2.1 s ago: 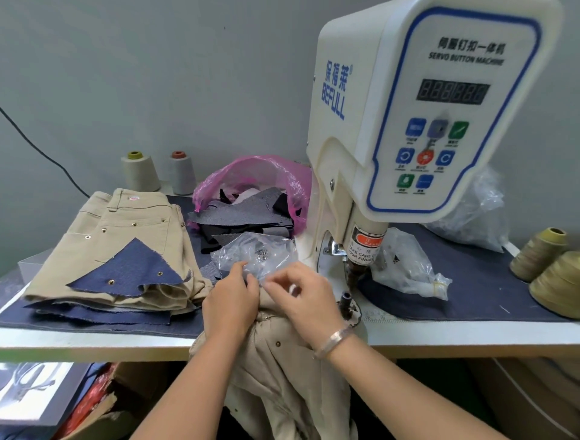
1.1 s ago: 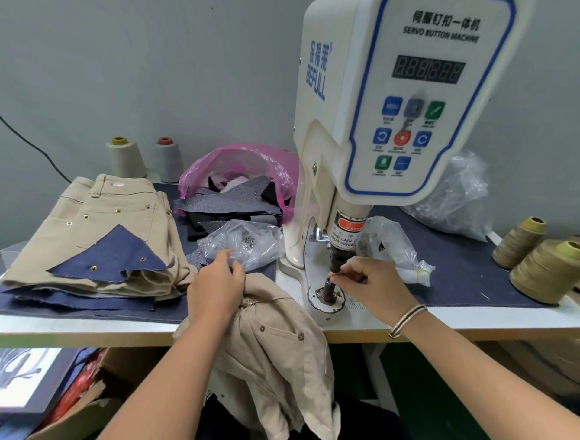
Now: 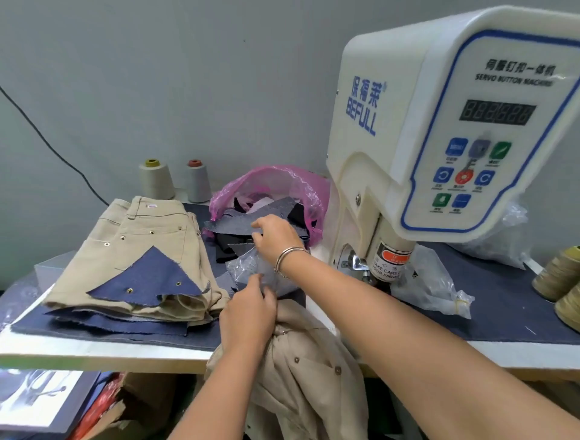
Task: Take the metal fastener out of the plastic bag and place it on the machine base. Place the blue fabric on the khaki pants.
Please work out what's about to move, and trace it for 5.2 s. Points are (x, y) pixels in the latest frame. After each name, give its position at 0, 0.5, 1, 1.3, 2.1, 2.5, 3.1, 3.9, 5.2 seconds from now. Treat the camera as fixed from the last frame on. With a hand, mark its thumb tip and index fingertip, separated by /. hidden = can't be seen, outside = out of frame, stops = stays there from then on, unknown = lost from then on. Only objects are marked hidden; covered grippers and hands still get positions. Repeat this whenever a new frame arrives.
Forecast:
khaki pants: (304, 372) (302, 365) (290, 388) (233, 399) (268, 329) (247, 305) (253, 337) (261, 334) (250, 360)
blue triangular fabric piece: (245, 220) (249, 217) (275, 260) (270, 369) (253, 123) (263, 219) (215, 278) (203, 303) (187, 315)
left hand: (264, 282)/(260, 268) (264, 282)/(261, 266) (271, 284)/(273, 264) (232, 188)/(235, 181) (275, 224)/(270, 189) (164, 279)/(175, 277) (143, 242)/(175, 227) (167, 248)/(183, 243) (186, 345)/(209, 309)
right hand: (256, 231)/(252, 224) (263, 221)/(263, 230) (279, 238)/(271, 247) (282, 324)/(281, 340) (268, 87)/(256, 98) (270, 185)/(271, 202) (225, 267)/(209, 261) (174, 281)/(162, 237) (203, 246)/(227, 250)

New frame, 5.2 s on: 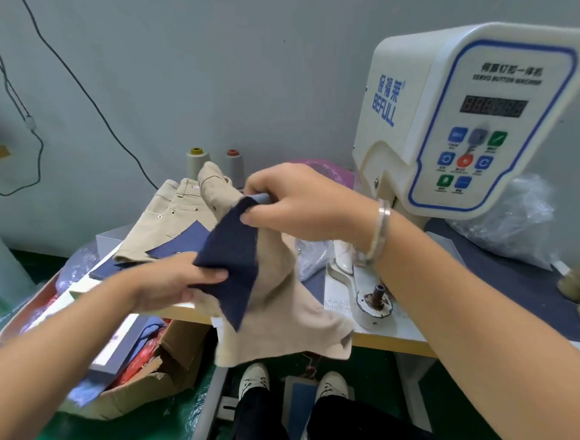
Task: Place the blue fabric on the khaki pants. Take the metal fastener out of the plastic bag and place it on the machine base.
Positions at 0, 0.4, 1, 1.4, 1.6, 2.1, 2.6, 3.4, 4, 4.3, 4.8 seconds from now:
khaki pants: (276, 304) (281, 358) (335, 343) (329, 351) (330, 348) (332, 353) (334, 352) (347, 359) stops
blue triangular fabric piece: (231, 261) (305, 252) (330, 285) (325, 291) (321, 289) (322, 291) (324, 294) (338, 299) stops
left hand: (229, 284)/(244, 269) (263, 234)/(280, 237) (312, 277)/(317, 279) (308, 283)/(313, 280) (301, 276)/(307, 277) (300, 277)/(307, 277) (306, 282)/(309, 279) (315, 281)/(305, 288) stops
right hand: (247, 208)/(264, 213) (397, 267)/(407, 274) (399, 282)/(397, 285) (393, 285)/(388, 285) (388, 279)/(385, 281) (393, 283)/(400, 285) (394, 288)/(405, 287) (432, 261)/(428, 261) (429, 272)/(428, 262) (419, 276)/(429, 261) (425, 276)/(436, 265)

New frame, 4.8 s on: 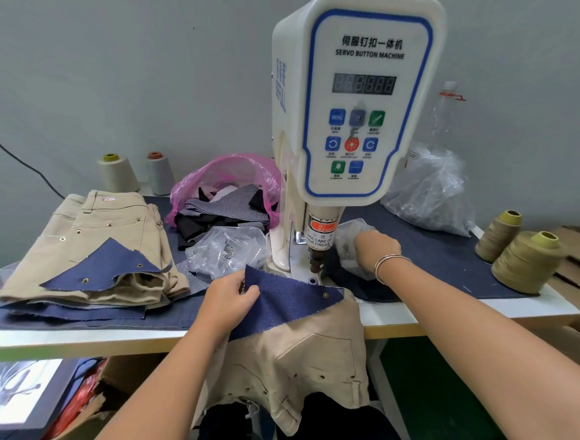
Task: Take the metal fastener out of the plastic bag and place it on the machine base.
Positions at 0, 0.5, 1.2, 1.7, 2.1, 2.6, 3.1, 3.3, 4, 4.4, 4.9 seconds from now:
khaki pants: (290, 358) (289, 358) (286, 360) (284, 365) (282, 366) (281, 366) (281, 367) (281, 370) (274, 374) (263, 373) (247, 366)
blue triangular fabric piece: (277, 300) (277, 300) (277, 301) (274, 304) (275, 305) (274, 305) (275, 306) (275, 306) (271, 310) (254, 321) (252, 323)
small metal fastener cap: hidden hidden (322, 266) (314, 275) (314, 273) (314, 272) (313, 274) (313, 274) hidden hidden hidden
right hand: (362, 259)/(371, 247) (364, 247)/(368, 249) (323, 263)/(315, 276) (317, 270)/(306, 284) (323, 271)/(307, 280) (319, 271)/(307, 278) (313, 274)/(307, 282) (313, 272)/(306, 279) (300, 301)/(283, 303) (234, 247)/(230, 252) (241, 254)/(230, 258)

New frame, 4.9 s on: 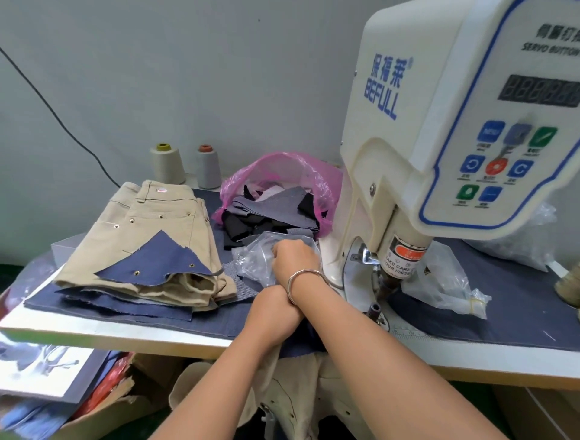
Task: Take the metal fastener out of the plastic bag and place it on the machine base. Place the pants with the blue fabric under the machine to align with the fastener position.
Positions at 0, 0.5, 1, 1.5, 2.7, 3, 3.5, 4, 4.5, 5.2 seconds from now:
khaki pants: (295, 390) (295, 386) (307, 391) (320, 398) (327, 400) (331, 398) (338, 403) (367, 387) (368, 386) (339, 387)
blue triangular fabric piece: (302, 341) (303, 341) (307, 341) (315, 339) (328, 336) (331, 335) (359, 338) (375, 318) (380, 319) (348, 315)
small metal fastener: hidden hidden hidden (290, 289) (376, 302) (376, 301) hidden hidden hidden hidden
left hand: (298, 303)/(293, 312) (300, 304)/(294, 314) (307, 306)/(286, 314) (302, 308)/(307, 312) (302, 309)/(293, 312) (302, 307)/(291, 311) (363, 321)/(362, 319) (362, 304)/(349, 300) (365, 305)/(350, 300) (312, 292)/(312, 294)
right hand: (289, 262)/(278, 265) (293, 257)/(283, 254) (278, 255)/(277, 257) (288, 296)/(289, 290) (373, 301)/(377, 307) (380, 304)/(375, 303) (394, 338)/(403, 361) (408, 294)/(405, 304) (408, 294)/(406, 302) (438, 281)/(426, 281)

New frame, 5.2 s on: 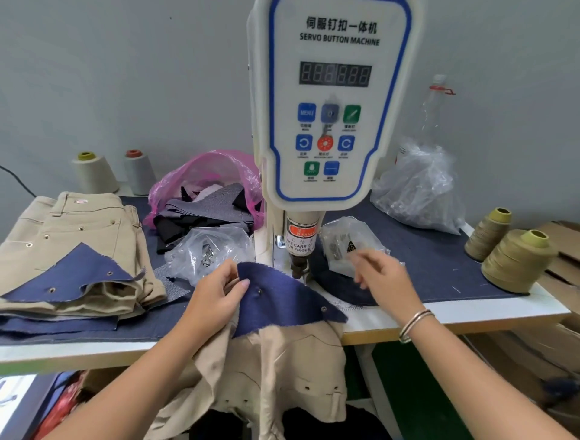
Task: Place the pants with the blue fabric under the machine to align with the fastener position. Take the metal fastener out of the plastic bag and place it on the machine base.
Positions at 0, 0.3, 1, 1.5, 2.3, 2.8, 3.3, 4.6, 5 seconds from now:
khaki pants: (272, 367) (270, 367) (267, 370) (266, 370) (268, 377) (265, 376) (252, 376) (268, 373) (272, 374)
blue triangular fabric piece: (279, 299) (275, 303) (274, 305) (274, 305) (273, 311) (269, 311) (255, 327) (274, 310) (278, 311)
small metal fastener cap: (257, 291) (257, 295) (259, 297) (259, 297) (261, 302) (261, 303) hidden (263, 304) (261, 302)
small metal fastener cap: hidden hidden hidden (331, 262) (297, 279) hidden hidden hidden hidden
left hand: (243, 283)/(243, 284) (244, 286)/(232, 293) (246, 288)/(232, 293) (247, 288)/(232, 293) (248, 294)/(235, 297) (250, 293)/(237, 294) (240, 297)/(243, 298) (250, 290)/(239, 292) (250, 291)/(237, 295)
right hand: (352, 255)/(342, 256) (350, 245)/(349, 244) (345, 243)/(348, 247) (328, 262)/(331, 262) (300, 279)/(291, 284) (297, 290)/(277, 290) (218, 256)/(213, 258) (289, 283)/(287, 288) (296, 281)/(295, 286)

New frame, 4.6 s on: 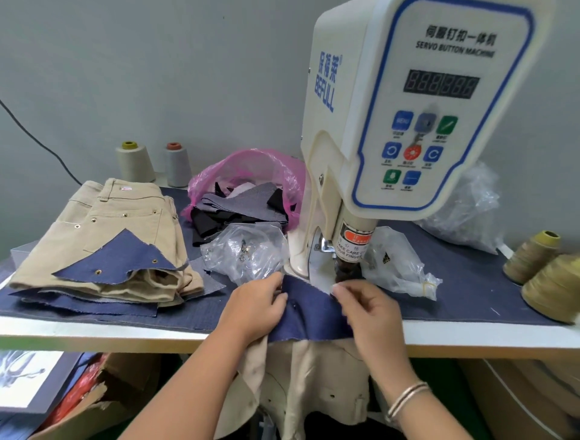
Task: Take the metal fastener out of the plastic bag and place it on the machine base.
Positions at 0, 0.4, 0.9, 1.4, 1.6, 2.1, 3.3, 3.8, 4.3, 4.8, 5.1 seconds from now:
khaki pants: (299, 377) (303, 377) (302, 377) (289, 374) (274, 361) (275, 361) (263, 404) (340, 383) (320, 402) (355, 400) (333, 389)
blue triangular fabric piece: (308, 313) (311, 314) (310, 314) (297, 320) (290, 327) (292, 324) (363, 371) (435, 357) (443, 408) (473, 425) (446, 401)
blue triangular fabric piece: (245, 201) (245, 201) (245, 201) (223, 199) (236, 198) (239, 201) (299, 334) (390, 302) (355, 355) (381, 330) (367, 322)
left hand: (284, 291)/(274, 292) (284, 292)/(273, 295) (283, 292)/(272, 294) (284, 292)/(278, 296) (281, 295)/(274, 303) (283, 291)/(276, 290) (254, 289)/(240, 324) (312, 290)/(321, 295) (347, 288)/(365, 310) (323, 328)/(308, 343) (312, 305)/(300, 319)
right hand: (331, 288)/(331, 293) (336, 287)/(336, 291) (350, 292)/(344, 296) (232, 203)/(229, 199) (248, 208)/(248, 208) (252, 205)/(253, 212) (310, 290)/(319, 308) (404, 276)/(404, 289) (326, 311)/(352, 308) (364, 285)/(376, 283) (363, 296)/(392, 311)

